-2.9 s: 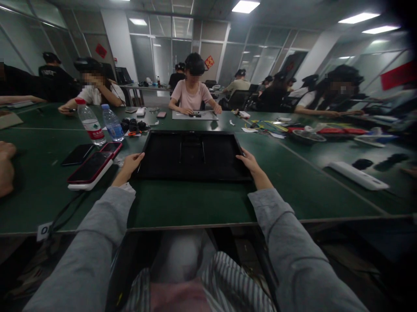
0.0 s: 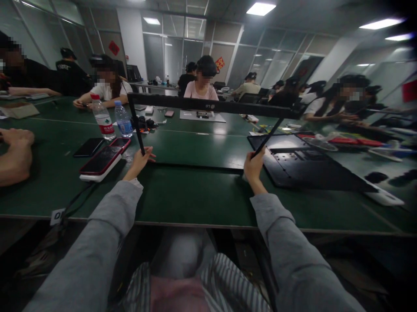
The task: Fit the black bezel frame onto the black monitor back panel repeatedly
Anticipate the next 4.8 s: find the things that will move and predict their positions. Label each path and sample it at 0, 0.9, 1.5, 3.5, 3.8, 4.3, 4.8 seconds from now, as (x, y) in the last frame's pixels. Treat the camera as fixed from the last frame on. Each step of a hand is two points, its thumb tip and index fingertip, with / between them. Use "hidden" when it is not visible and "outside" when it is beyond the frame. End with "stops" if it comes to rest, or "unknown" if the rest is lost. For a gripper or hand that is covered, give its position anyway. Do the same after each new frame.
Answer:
black rectangular bezel frame: (205, 138) (193, 154) (193, 156) (195, 122) (202, 135) (199, 143) (200, 148)
black monitor back panel: (300, 161) (300, 161) (300, 161) (236, 149) (201, 149) stops
left hand: (153, 147)/(150, 148) (151, 157)/(147, 159) (164, 161)/(159, 157) (160, 151)/(154, 151) (162, 157)/(157, 155) (166, 162)/(162, 160) (165, 157)/(161, 152)
right hand: (248, 153)/(254, 146) (237, 164)/(239, 163) (237, 166)/(238, 160) (252, 160)/(266, 153) (257, 149)/(253, 150) (243, 158)/(245, 149) (242, 160)/(243, 153)

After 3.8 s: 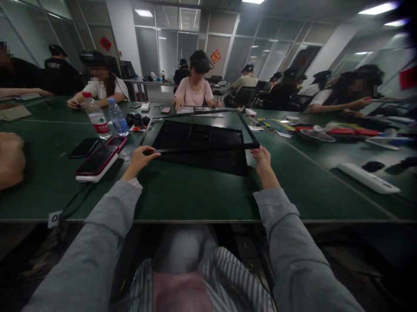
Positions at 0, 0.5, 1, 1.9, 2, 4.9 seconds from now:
black rectangular bezel frame: (199, 130) (197, 138) (198, 144) (194, 146) (194, 147) (264, 131)
black monitor back panel: (201, 146) (201, 146) (201, 146) (195, 147) (195, 148) (289, 151)
left hand: (160, 154)/(155, 152) (164, 160)/(160, 157) (163, 154)/(159, 149) (150, 151)/(147, 150) (149, 150)/(147, 149) (140, 156)/(145, 157)
right hand: (256, 143)/(252, 144) (241, 152)/(243, 143) (241, 155)/(242, 147) (240, 155)/(241, 147) (241, 157)/(241, 148) (272, 144)/(283, 134)

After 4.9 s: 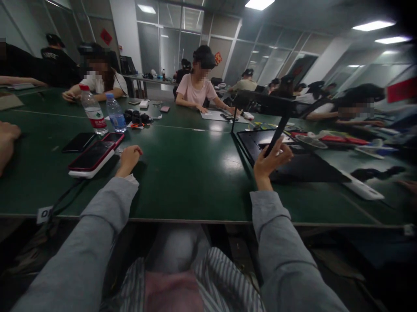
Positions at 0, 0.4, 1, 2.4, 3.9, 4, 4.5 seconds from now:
black rectangular bezel frame: (259, 134) (227, 140) (190, 147) (189, 152) (185, 96) (188, 96) (195, 128)
black monitor back panel: (284, 155) (284, 155) (284, 155) (284, 155) (257, 146) (247, 143) (197, 145)
left hand: (135, 154)/(140, 154) (142, 145)/(135, 136) (145, 149)/(143, 145) unknown

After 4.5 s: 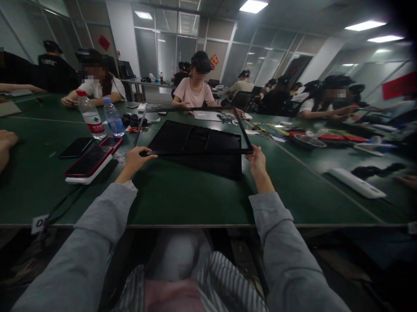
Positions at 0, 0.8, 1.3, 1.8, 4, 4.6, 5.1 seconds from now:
black rectangular bezel frame: (194, 130) (197, 146) (195, 147) (194, 148) hidden hidden (195, 137)
black monitor back panel: (198, 147) (198, 147) (198, 147) (194, 149) (281, 154) stops
left hand: (157, 155)/(151, 152) (164, 158)/(160, 155) (149, 148)/(143, 145) (149, 148)/(145, 148) (129, 150)/(133, 155) (135, 145)/(137, 149) (142, 146)/(140, 142)
right hand: (253, 145)/(248, 145) (238, 161)/(239, 154) stops

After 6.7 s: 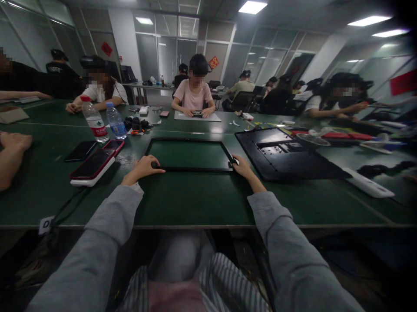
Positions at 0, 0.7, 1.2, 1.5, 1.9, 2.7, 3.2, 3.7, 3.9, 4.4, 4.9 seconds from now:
black rectangular bezel frame: (190, 153) (193, 136) (185, 103) (186, 110) (197, 126) (192, 147) (193, 149) stops
black monitor back panel: (283, 153) (284, 154) (278, 151) (244, 146) (201, 152) (193, 150) stops
left hand: (165, 170)/(158, 166) (160, 157)/(153, 157) (153, 146)/(147, 151) (153, 148)/(147, 151) (159, 154)/(150, 153) (162, 167)/(154, 163) (161, 168)/(155, 164) (162, 165)/(156, 164) (150, 152)/(149, 151) (144, 155)/(144, 153) (143, 155)/(141, 152)
right hand: (232, 163)/(230, 156) (297, 173)/(327, 178) (261, 158)/(275, 146) (260, 159)/(279, 155) (240, 155)/(244, 149) (238, 159)/(238, 151) (239, 160)/(239, 152) (235, 161)/(237, 153) (235, 162)/(238, 154) unknown

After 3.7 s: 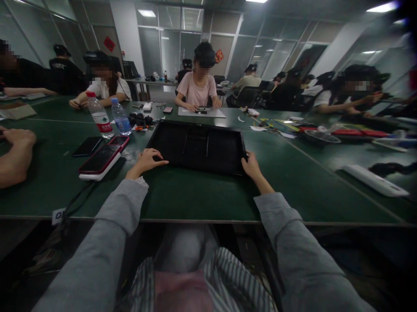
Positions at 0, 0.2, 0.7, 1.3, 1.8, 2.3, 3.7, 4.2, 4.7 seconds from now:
black rectangular bezel frame: (197, 146) (199, 146) (198, 146) (197, 147) (199, 146) (195, 151) hidden (248, 124) (200, 131)
black monitor back panel: (197, 146) (198, 147) (198, 147) (197, 148) (199, 147) (195, 152) (298, 152) stops
left hand: (167, 161)/(161, 160) (155, 148)/(154, 147) (150, 151)/(149, 149) (148, 151)/(146, 148) (152, 149)/(149, 150) (146, 149)/(143, 156) (135, 149)/(136, 156) (137, 145)/(138, 146) (147, 146)/(143, 141)

